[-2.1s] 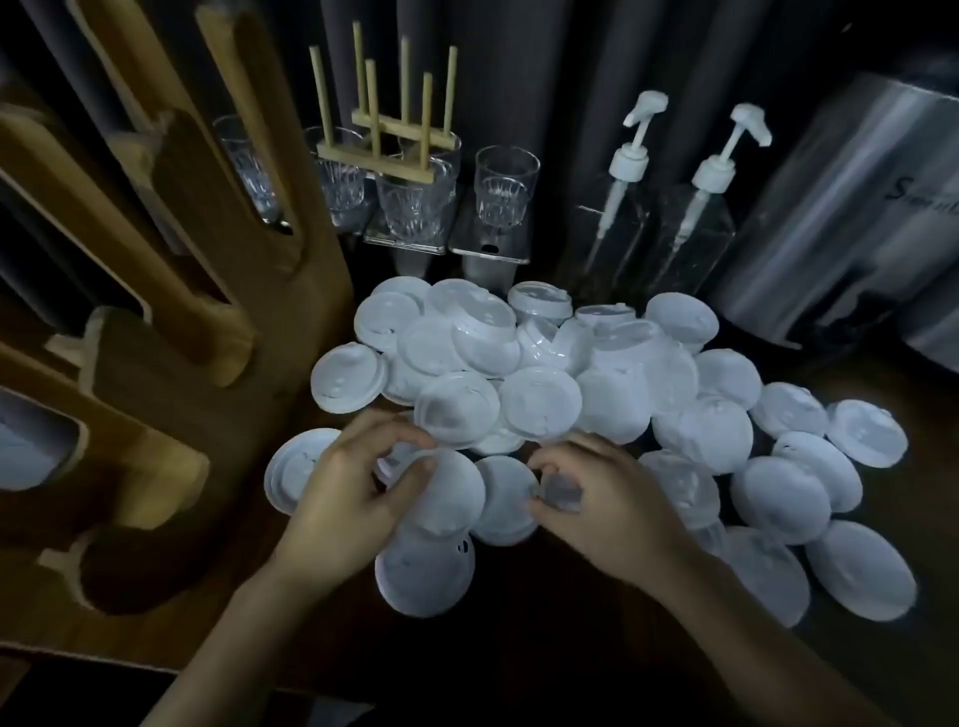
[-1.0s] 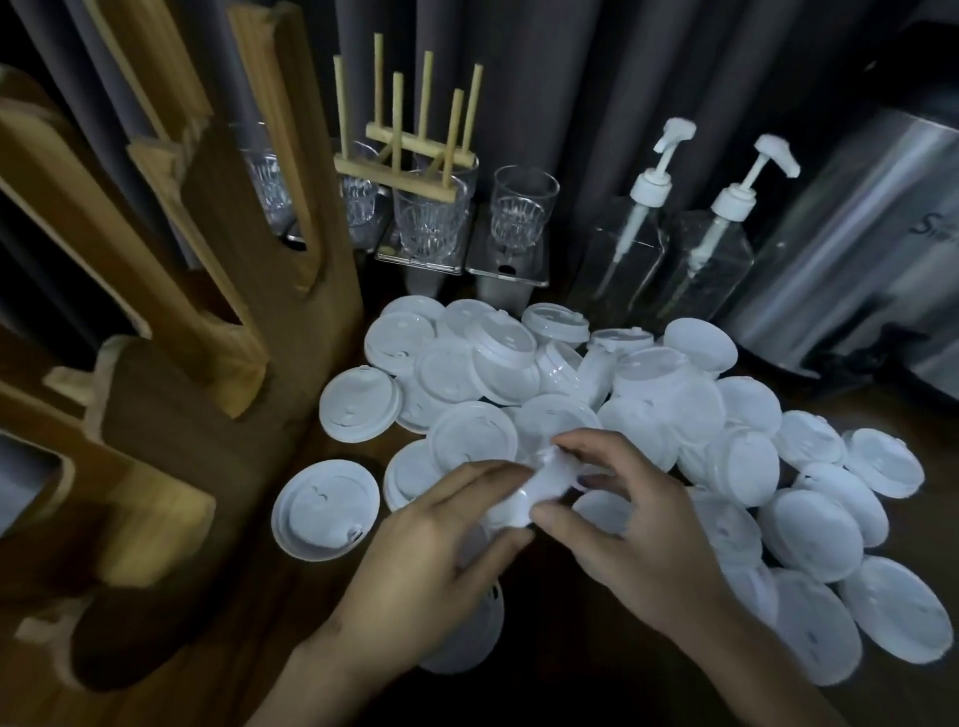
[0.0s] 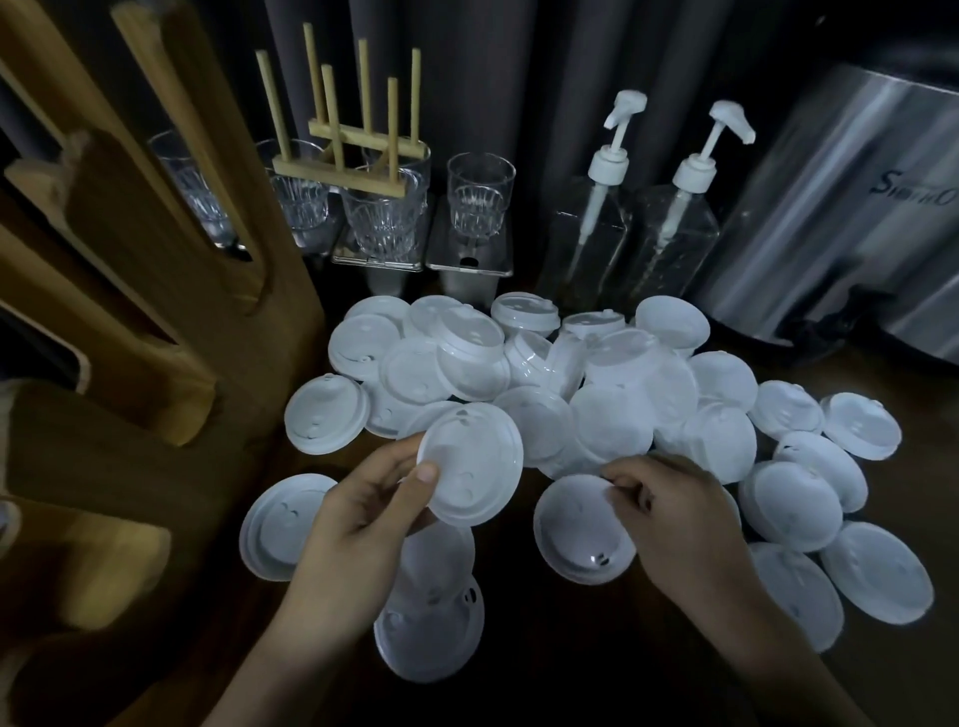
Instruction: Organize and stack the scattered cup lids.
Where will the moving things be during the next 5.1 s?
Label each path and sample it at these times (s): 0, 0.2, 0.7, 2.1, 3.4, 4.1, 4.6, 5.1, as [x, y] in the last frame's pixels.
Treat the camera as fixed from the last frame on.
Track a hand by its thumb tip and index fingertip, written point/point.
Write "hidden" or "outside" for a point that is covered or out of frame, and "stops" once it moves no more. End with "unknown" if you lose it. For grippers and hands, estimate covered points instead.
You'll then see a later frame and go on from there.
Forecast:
white cup lid stack: [470, 463] [458, 458] [454, 485] [479, 506] [404, 473] [471, 504] [471, 494] [476, 510]
white plastic cup lid: [584, 528] [575, 510] [512, 510] [480, 503] hidden hidden hidden hidden
white plastic cup lid: [430, 561] [430, 561] [430, 561] [430, 561] [500, 502] [472, 508] [466, 500] [470, 518]
left hand: [427, 471]/[447, 441] [420, 469]/[439, 438] [429, 503]/[435, 440] [426, 484]/[458, 454] [347, 464]/[368, 431] [434, 495]/[442, 455] [466, 531]/[444, 454] [434, 506]/[451, 457]
right hand: [618, 503]/[609, 492] [611, 477]/[604, 468] [552, 476]/[550, 466] [501, 442]/[488, 431] [538, 466]/[540, 459] [502, 452]/[493, 421] [514, 460]/[511, 448] [511, 460]/[501, 430]

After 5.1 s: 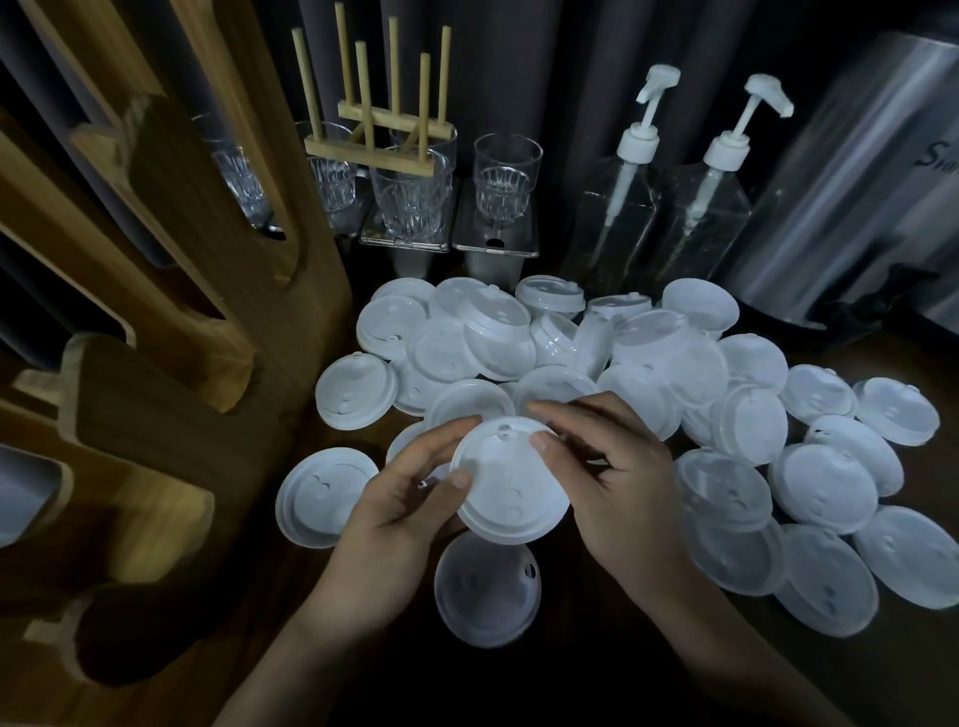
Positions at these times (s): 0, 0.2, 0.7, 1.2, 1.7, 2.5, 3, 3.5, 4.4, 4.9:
white cup lid stack: [509, 480] [469, 459] [397, 433] [404, 435] [418, 434] [478, 465] [464, 454] [491, 463] [433, 457] [442, 446]
white plastic cup lid: [469, 408] [469, 408] [469, 408] [488, 412] [521, 389] [477, 464] [464, 458] [482, 465] hidden hidden
white plastic cup lid: [487, 589] [487, 589] [487, 589] [487, 589] [487, 589] [487, 589] [487, 589] [487, 589] [480, 605] [505, 489]
left hand: [468, 474]/[484, 428] [431, 458]/[440, 411] [364, 436]/[362, 397] [364, 434]/[365, 396] [381, 433]/[378, 393] [432, 451]/[444, 421] [455, 476]/[436, 419] [481, 504]/[460, 424] [391, 449]/[397, 413] [403, 447]/[412, 413]
right hand: [543, 433]/[533, 403] [535, 430]/[534, 411] [508, 464]/[498, 430] [547, 446]/[534, 435] [560, 435]/[552, 430] [542, 458]/[511, 422] [502, 480]/[525, 381] [482, 521]/[501, 393] [473, 672]/[454, 504] [490, 538]/[508, 403]

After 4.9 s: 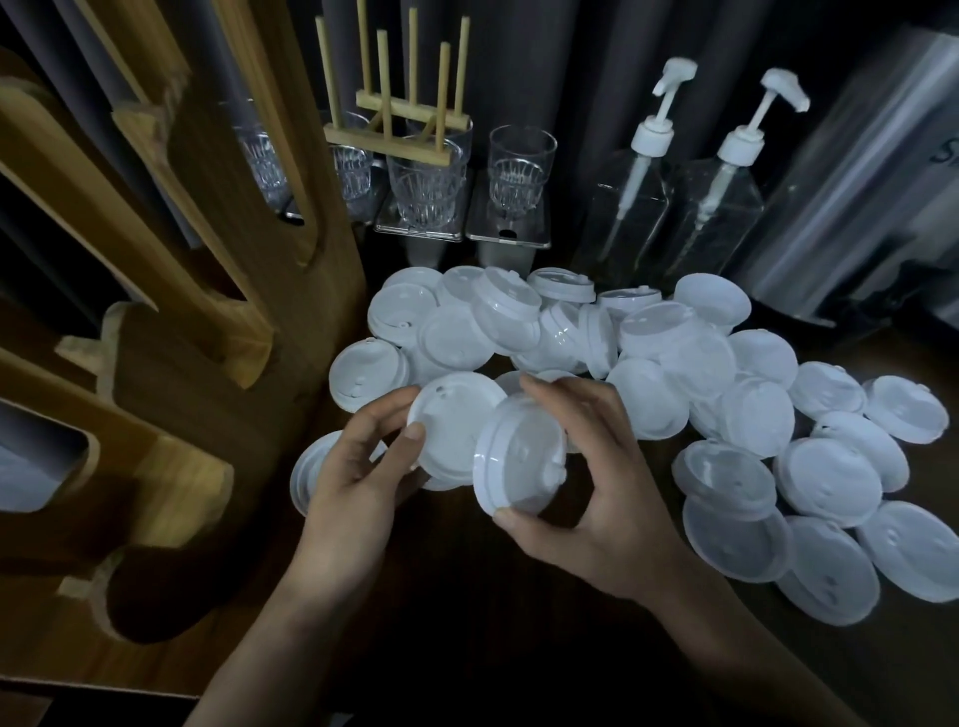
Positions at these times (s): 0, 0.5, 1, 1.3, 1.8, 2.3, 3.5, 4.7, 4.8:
white cup lid stack: [454, 427] [486, 421] [502, 426] [503, 427] [481, 435] [391, 415] [445, 420] [494, 427] [494, 430]
white plastic cup lid: [520, 457] [510, 426] [502, 426] [503, 426] hidden hidden hidden hidden hidden
white plastic cup lid: [444, 450] [444, 450] [444, 450] [444, 450] [444, 450] [444, 450] [503, 403] [499, 424] [497, 428]
left hand: [417, 426]/[426, 394] [448, 427]/[461, 389] [445, 423]/[471, 392] [464, 433]/[468, 395] [428, 435]/[444, 401] [352, 408]/[359, 376] [419, 414]/[426, 383] [442, 430]/[457, 389] [442, 430]/[458, 391]
right hand: [499, 515]/[520, 386] [501, 481]/[525, 399] [475, 479]/[505, 416] [470, 478]/[526, 365] [456, 504]/[505, 385] [475, 469]/[475, 429] [475, 443]/[510, 344] [485, 399]/[528, 353] [480, 403]/[520, 350]

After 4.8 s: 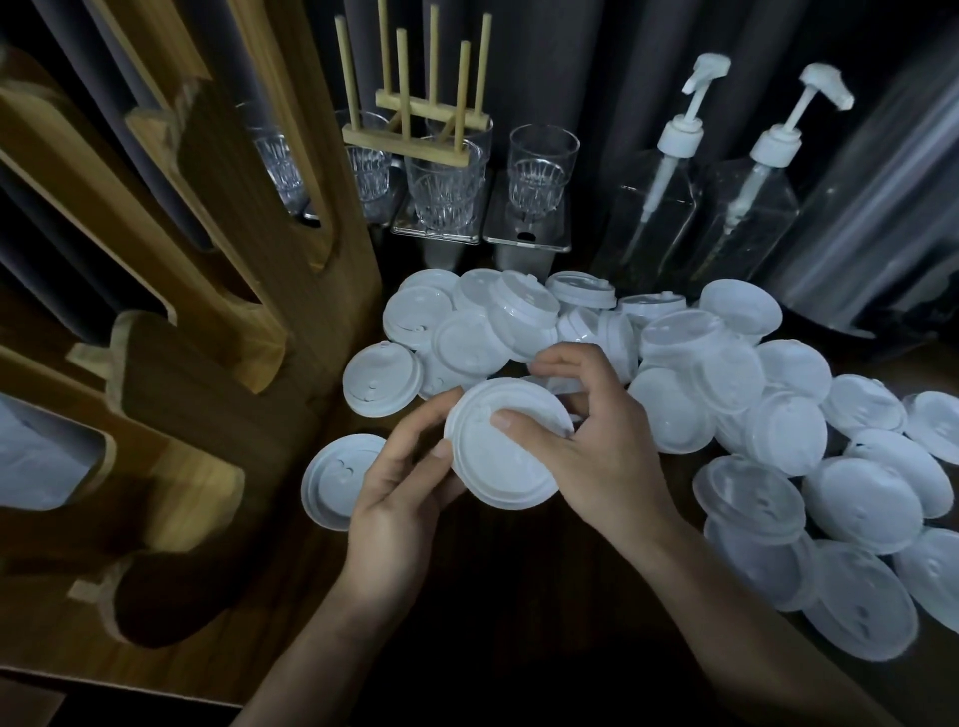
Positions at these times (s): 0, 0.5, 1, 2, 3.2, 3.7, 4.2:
white cup lid stack: [506, 442] [509, 436] [367, 436] [398, 432] [490, 464] stops
white plastic cup lid: [348, 481] [348, 481] [348, 481] [482, 497] [491, 466] stops
left hand: [454, 440]/[471, 401] [464, 453]/[470, 400] [331, 452]/[319, 401] [356, 440]/[351, 399] [439, 458]/[455, 420] [445, 472]/[457, 423] [470, 510]/[457, 423]
right hand: [492, 414]/[535, 360] [506, 404]/[527, 375] [475, 447]/[448, 431] [511, 485]/[504, 452] [500, 431]/[488, 387] [492, 446]/[509, 393] [502, 426]/[503, 413]

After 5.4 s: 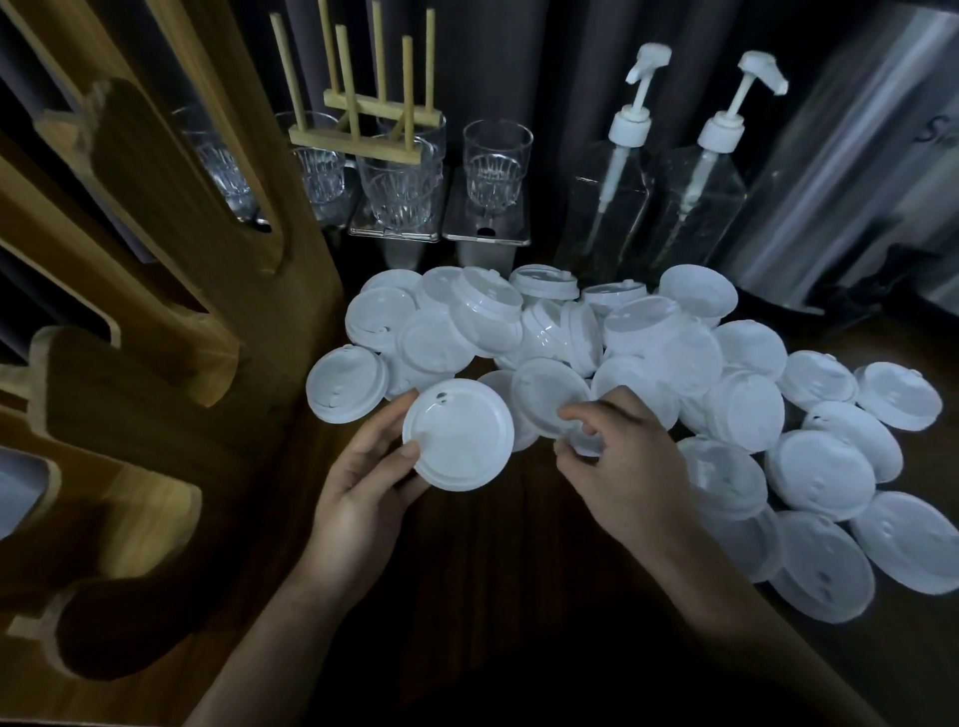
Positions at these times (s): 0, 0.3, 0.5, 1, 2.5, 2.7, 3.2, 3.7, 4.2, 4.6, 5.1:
white cup lid stack: [458, 435] [458, 431] [457, 426] [460, 433] [429, 414] [430, 414] [433, 415] [438, 417] [445, 424] stops
white plastic cup lid: [550, 397] [554, 392] [540, 384] [471, 424] hidden hidden hidden hidden hidden hidden hidden
white plastic cup lid: [509, 409] [509, 409] [509, 409] [509, 409] [509, 409] [509, 409] [517, 411] [529, 395] [457, 413] [448, 423] [445, 421]
left hand: [421, 444]/[423, 397] [417, 442]/[423, 397] [420, 432]/[417, 391] [411, 439]/[422, 389] [382, 428]/[388, 384] [383, 427]/[390, 387] [386, 429]/[390, 388] [393, 426]/[396, 389] [397, 431]/[409, 390] [393, 426]/[407, 389] [398, 435]/[407, 395]
right hand: [558, 445]/[559, 415] [560, 439]/[566, 430] [550, 430]/[552, 428] [478, 486]/[492, 478] [521, 450]/[531, 402] [497, 465]/[519, 407] [503, 458]/[532, 373] [495, 441]/[559, 348] [437, 468]/[482, 431] [434, 485]/[482, 369] [417, 481]/[475, 357]

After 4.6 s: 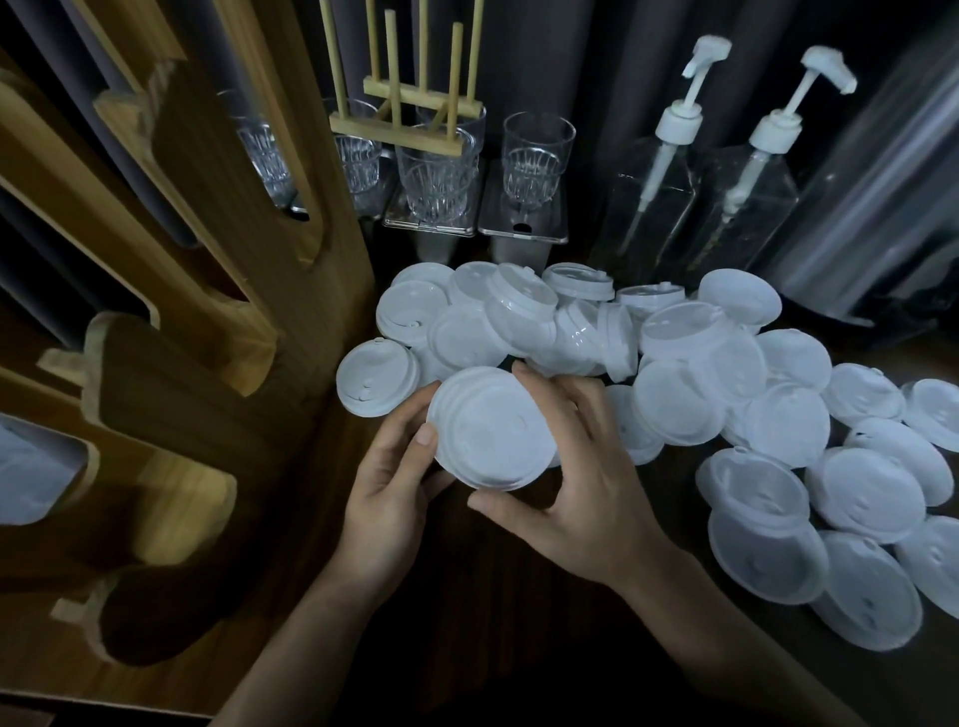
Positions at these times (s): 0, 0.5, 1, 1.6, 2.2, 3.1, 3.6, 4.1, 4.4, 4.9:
white cup lid stack: [489, 429] [485, 428] [483, 428] [487, 433] [484, 433] [466, 416] [467, 420] [471, 423] [486, 426] [491, 431]
white plastic cup lid: [546, 423] [546, 423] [546, 423] [546, 423] [546, 423] [570, 387] [537, 398] [490, 423] [503, 429] [501, 431]
left hand: [427, 424]/[442, 387] [432, 434]/[442, 393] [428, 428]/[443, 396] [438, 442]/[447, 403] [435, 432]/[440, 402] [418, 419]/[419, 394] [433, 425]/[430, 381] [437, 427]/[442, 390] [432, 429]/[442, 390] [435, 435]/[449, 393]
right hand: [471, 488]/[521, 370] [452, 482]/[514, 358] [446, 482]/[502, 351] [436, 485]/[520, 375] [508, 489]/[542, 383] [550, 434]/[595, 348] [502, 449]/[564, 343] [499, 451]/[496, 438] [472, 493]/[490, 442] [485, 487]/[484, 434]

